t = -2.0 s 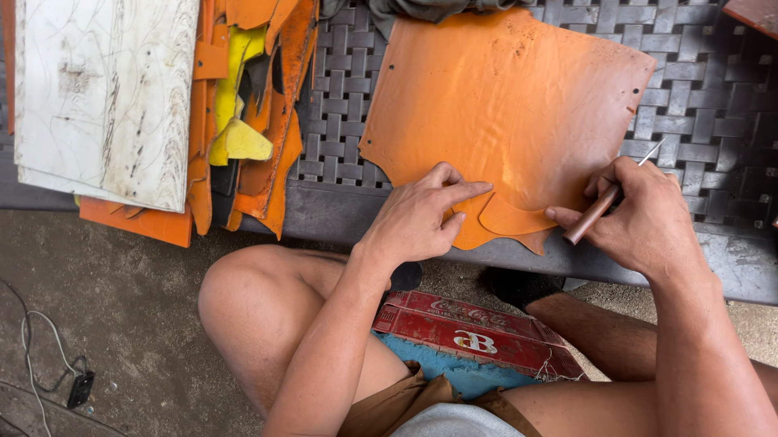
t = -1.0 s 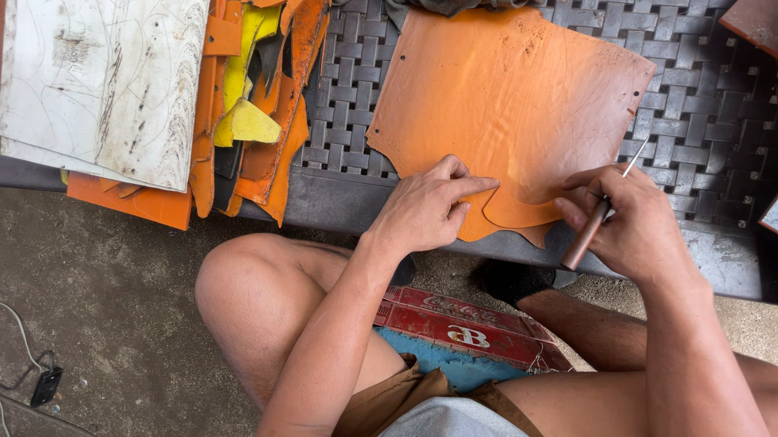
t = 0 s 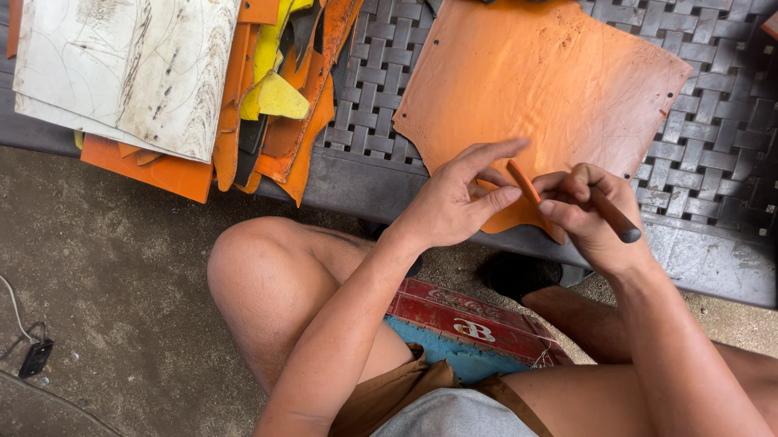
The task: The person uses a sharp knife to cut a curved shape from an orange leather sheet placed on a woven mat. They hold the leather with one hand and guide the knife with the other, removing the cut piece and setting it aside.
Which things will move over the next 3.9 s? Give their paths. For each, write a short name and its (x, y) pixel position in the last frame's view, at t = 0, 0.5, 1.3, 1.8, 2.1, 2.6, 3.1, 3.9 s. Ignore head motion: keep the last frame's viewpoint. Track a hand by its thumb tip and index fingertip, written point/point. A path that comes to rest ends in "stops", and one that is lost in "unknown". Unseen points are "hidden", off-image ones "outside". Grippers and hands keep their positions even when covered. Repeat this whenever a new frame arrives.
small curved orange template: (525, 185) (481, 179) (493, 184) (492, 185) (493, 185) (491, 185) (491, 185) (515, 163)
wooden-handled pointed awl knife: (605, 209) (618, 198) (569, 209) (562, 214) (553, 222) (550, 223) (561, 216) (630, 211)
left hand: (513, 188)/(519, 144) (487, 189)/(475, 147) (495, 225)/(488, 162) (466, 206)/(477, 165) (459, 194)/(471, 155) (456, 195)/(467, 162) (465, 195)/(467, 153) (476, 172)/(499, 129)
right hand: (542, 207)/(576, 200) (582, 175)/(610, 190) (535, 197)/(571, 200) (529, 200)/(558, 206) (522, 210)/(547, 214) (520, 211)/(547, 217) (527, 201)/(560, 209) (591, 201)/(637, 209)

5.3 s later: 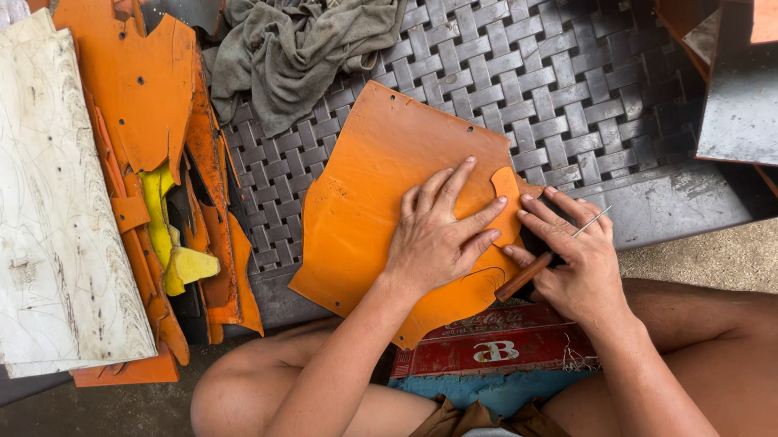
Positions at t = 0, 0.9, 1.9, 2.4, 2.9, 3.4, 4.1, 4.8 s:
wooden-handled pointed awl knife: (542, 260) (539, 259) (563, 251) (556, 246) (554, 245) (554, 242) (550, 240) (558, 236)
left hand: (495, 237)/(504, 204) (490, 232)/(503, 204) (490, 229)/(500, 203) (483, 226)/(500, 202) (493, 230)/(500, 202) (496, 231)/(500, 203) stops
right hand: (511, 253)/(522, 218) (508, 253)/(517, 221) (535, 233)/(539, 220) (523, 232)/(534, 224) (521, 231)/(534, 223) (523, 229)/(530, 224) (531, 230)/(531, 224) (525, 227)/(535, 218)

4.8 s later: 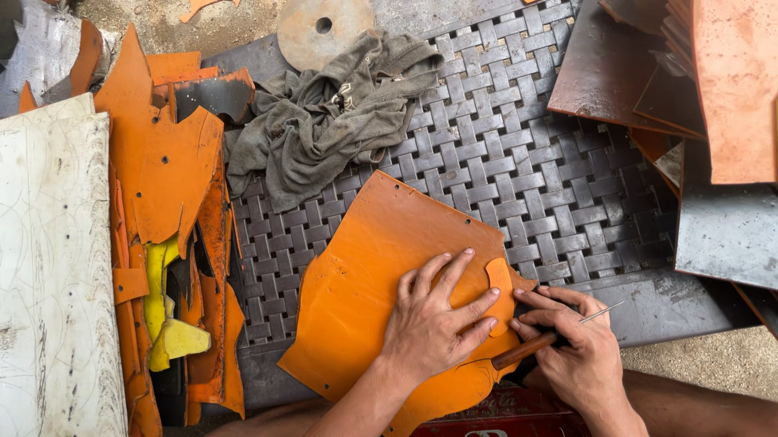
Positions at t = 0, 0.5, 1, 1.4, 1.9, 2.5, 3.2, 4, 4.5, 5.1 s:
small curved orange template: (500, 293) (501, 292) (502, 288) (508, 286) (508, 283) (502, 285) (496, 270) hidden hidden (487, 269)
wooden-handled pointed awl knife: (547, 339) (548, 337) (621, 274) (593, 280) (587, 280) (573, 400) (571, 355) (503, 411) (502, 405) (636, 338)
left hand: (493, 326)/(495, 300) (495, 325)/(497, 299) (477, 327)/(478, 307) (480, 307)/(497, 278) (484, 307)/(492, 272) (491, 302)/(487, 284) (494, 307)/(488, 306) (503, 293)/(503, 296) (504, 295)/(503, 299) (518, 321)/(513, 312)
right hand: (515, 326)/(525, 319) (518, 329)/(527, 319) (577, 250)/(552, 253) (549, 253)/(534, 257) (540, 254)/(530, 257) (533, 355)/(517, 354) (530, 323)/(521, 326) (475, 371)/(477, 354) (470, 371)/(474, 357) (640, 324)/(599, 302)

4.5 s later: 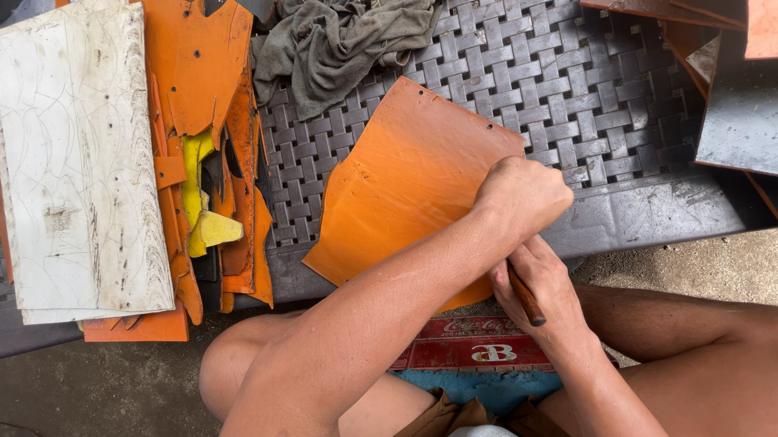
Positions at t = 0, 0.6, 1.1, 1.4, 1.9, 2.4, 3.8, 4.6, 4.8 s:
large orange leather sheet: (422, 197) (422, 197) (422, 197) (422, 197) (422, 197) (422, 197) (416, 194) (437, 166) (434, 169)
small curved orange template: hidden (511, 181) (502, 219) (507, 220) (510, 220) (518, 208) (409, 226) (429, 213) (412, 230)
wooden-handled pointed awl knife: (521, 289) (666, 187) (515, 155) (519, 154) (501, 174) (541, 107) (553, 233) (556, 220) (549, 215)
left hand: (526, 203)/(525, 208) (538, 230)/(533, 222) (530, 217)/(530, 213) (528, 215)/(529, 216) (523, 211)/(527, 220) (523, 212)/(531, 187) (432, 272)/(410, 230) (417, 239)/(407, 210) (385, 232)/(385, 224)
right hand: (492, 259)/(496, 248) (673, 167)/(630, 163) (478, 168)/(494, 197) (479, 170)/(495, 198) (487, 168)/(506, 166) (509, 123)/(513, 136) (527, 240)/(540, 216) (530, 228)/(556, 207) (517, 226)/(545, 206)

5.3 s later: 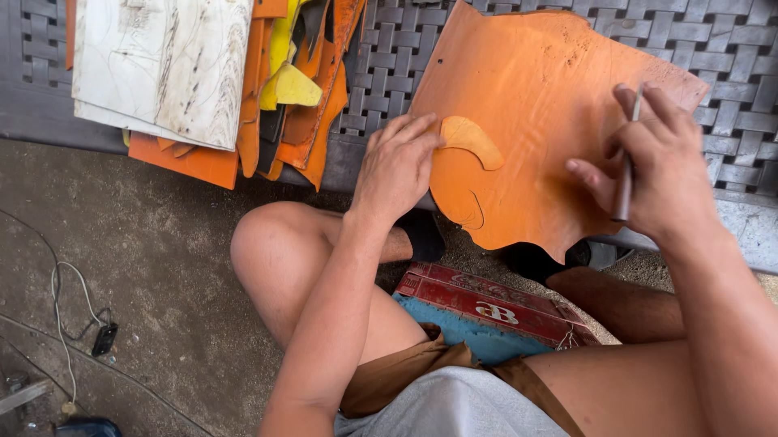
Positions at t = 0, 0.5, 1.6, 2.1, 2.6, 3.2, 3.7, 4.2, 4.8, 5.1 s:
large orange leather sheet: (545, 129) (539, 127) (579, 78) stops
small curved orange template: (470, 138) (449, 158) (477, 187) (486, 195) (485, 197) (482, 194) (511, 160) (524, 152) stops
wooden-handled pointed awl knife: (627, 168) (586, 173) (536, 223) (533, 218) (534, 216) (533, 214) (577, 168) (573, 173) stops
left hand: (428, 150)/(440, 138) (454, 185)/(447, 134) (470, 212)/(454, 176) (479, 220)/(473, 177) (477, 230)/(474, 179) (473, 226)/(472, 172) (460, 188)/(457, 127) (520, 183)/(505, 136) (526, 185)/(508, 138) (527, 185)/(508, 138)
right hand: (575, 166)/(617, 156) (549, 161)/(588, 165) (498, 232)/(526, 217) (493, 242)/(522, 208) (497, 243)/(517, 202) (494, 241)/(523, 201) (544, 165)/(552, 112) (526, 202)/(560, 161) (527, 201)/(565, 169) (528, 199)/(565, 168)

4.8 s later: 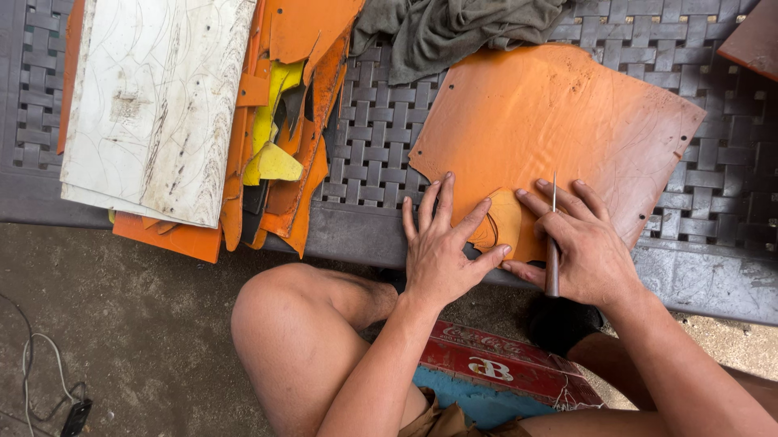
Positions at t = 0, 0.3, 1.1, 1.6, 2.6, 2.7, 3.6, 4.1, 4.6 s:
small curved orange template: (506, 220) (507, 219) (506, 215) (508, 215) (508, 216) (508, 215) (511, 208) (517, 208) (516, 212)
wooden-handled pointed awl knife: (552, 248) (553, 246) (555, 242) (557, 242) (562, 242) (565, 236) (579, 225) (521, 133) (518, 141)
left hand: (509, 252)/(489, 206) (509, 253)/(490, 206) (510, 249)/(489, 203) (509, 248)/(490, 203) (507, 251)/(489, 204) (508, 251)/(490, 204) (511, 250)/(506, 206) (529, 260)/(528, 268) (539, 268)/(532, 262)
right hand: (510, 269)/(544, 239) (511, 267)/(544, 238) (511, 264)/(543, 233) (516, 265)/(548, 234) (519, 253)/(550, 234) (521, 236)/(551, 229) (536, 224)/(568, 226) (477, 141)/(494, 178) (478, 148)/(493, 184)

